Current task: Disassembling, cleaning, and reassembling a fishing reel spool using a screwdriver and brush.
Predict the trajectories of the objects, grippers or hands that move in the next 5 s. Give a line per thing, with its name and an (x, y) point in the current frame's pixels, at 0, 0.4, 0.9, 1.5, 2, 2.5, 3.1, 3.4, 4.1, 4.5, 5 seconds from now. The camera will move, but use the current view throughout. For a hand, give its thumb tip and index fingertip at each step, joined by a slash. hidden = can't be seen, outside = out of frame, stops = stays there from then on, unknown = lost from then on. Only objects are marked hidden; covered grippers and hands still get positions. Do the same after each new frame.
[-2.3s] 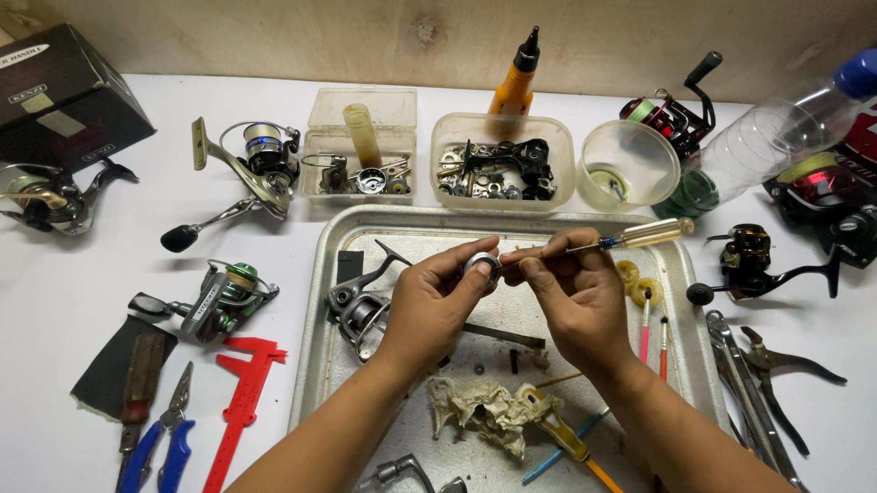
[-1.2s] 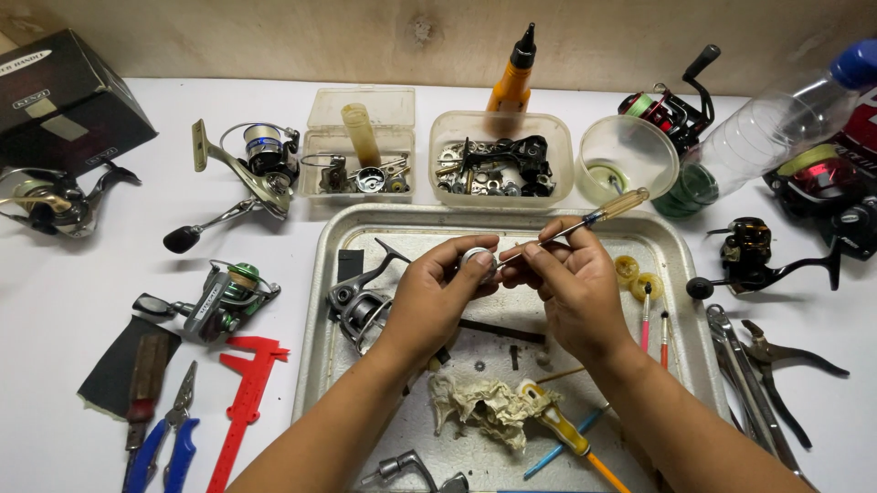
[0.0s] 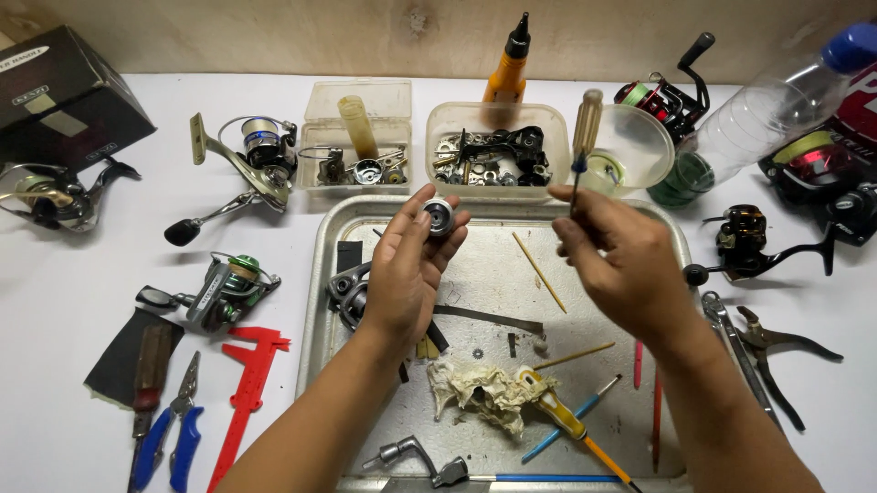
silver reel spool: (437, 216) (438, 213) (470, 227) (490, 246) (492, 249) (459, 220) (452, 217) (454, 218) (456, 219) (471, 229) (505, 269)
clear-handled screwdriver: (580, 160) (504, 366) (477, 418) stops
small green washer: hidden hidden hidden hidden hidden (499, 262) (502, 263) (504, 271) (509, 289) stops
left hand: (423, 218)/(432, 190) (435, 217)/(424, 184) (488, 256)/(464, 189) (502, 272)/(496, 201) (503, 279)/(485, 185) (471, 229)/(456, 189) (442, 211)/(450, 191) (445, 213)/(449, 190) (447, 215)/(450, 188) (462, 224)/(466, 203) (499, 254)/(507, 232)
right hand: (560, 221)/(552, 195) (544, 417)/(561, 419) (531, 236)/(493, 227) (534, 244)/(489, 236) (535, 245)/(488, 239) (535, 250)/(494, 237) (507, 267)/(491, 247) (509, 278)/(491, 256) (544, 242)/(529, 223) (533, 245)/(522, 223) (499, 288)/(504, 251)

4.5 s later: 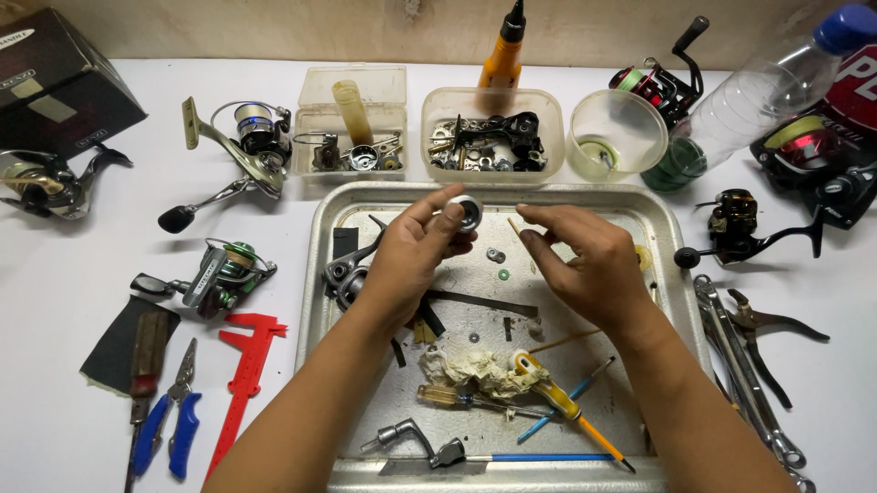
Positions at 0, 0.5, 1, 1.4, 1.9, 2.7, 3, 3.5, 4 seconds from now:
silver reel spool: (465, 214) (499, 253) (496, 255) (497, 258) (453, 208) (451, 208) (473, 221) (497, 249) (504, 256)
thin wooden stick: (518, 233) (518, 233) (518, 233) (518, 233) (518, 233) (527, 248) (547, 242) (604, 227) (579, 236)
left hand: (456, 208)/(460, 188) (493, 238)/(501, 217) (481, 236)/(499, 219) (488, 235)/(507, 221) (436, 206)/(453, 184) (432, 206)/(447, 187) (457, 221)/(473, 194) (506, 269)/(505, 213) (516, 283)/(516, 231)
right hand: (526, 228)/(515, 206) (492, 270)/(498, 233) (497, 273)/(498, 221) (499, 274)/(493, 232) (525, 245)/(507, 214) (544, 272)/(537, 242) (554, 231)/(549, 226) (549, 248)/(574, 238) (525, 251)/(541, 246)

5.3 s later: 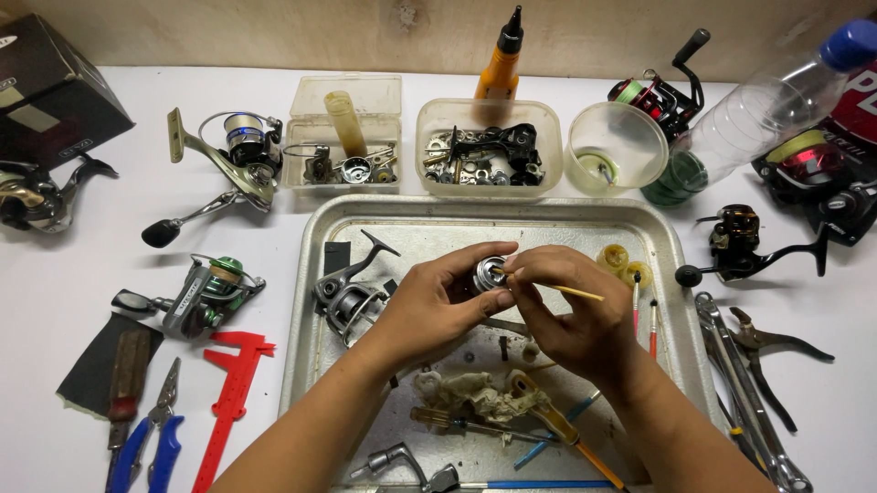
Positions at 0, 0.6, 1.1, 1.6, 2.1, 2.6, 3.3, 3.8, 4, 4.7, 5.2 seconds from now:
thin wooden stick: (551, 285) (558, 286) (568, 289) (569, 299) (562, 304) (577, 294) (570, 299) (576, 300) (576, 297) (576, 288) (577, 285)
left hand: (511, 295)/(511, 237) (506, 300)/(511, 251) (504, 292)/(513, 250) (505, 293)/(515, 240) (502, 286)/(500, 242) (481, 266)/(503, 243) (484, 266)/(504, 244) (483, 270)/(506, 248) stops
right hand: (509, 275)/(512, 280) (508, 274)/(516, 281) (515, 272)/(523, 280) (512, 279)/(524, 289) (508, 279)/(517, 289) (522, 273)/(532, 285) (513, 277)/(520, 289) (518, 277)/(528, 292) (521, 274)/(526, 288) (524, 270)/(530, 282) (528, 270)/(535, 280)

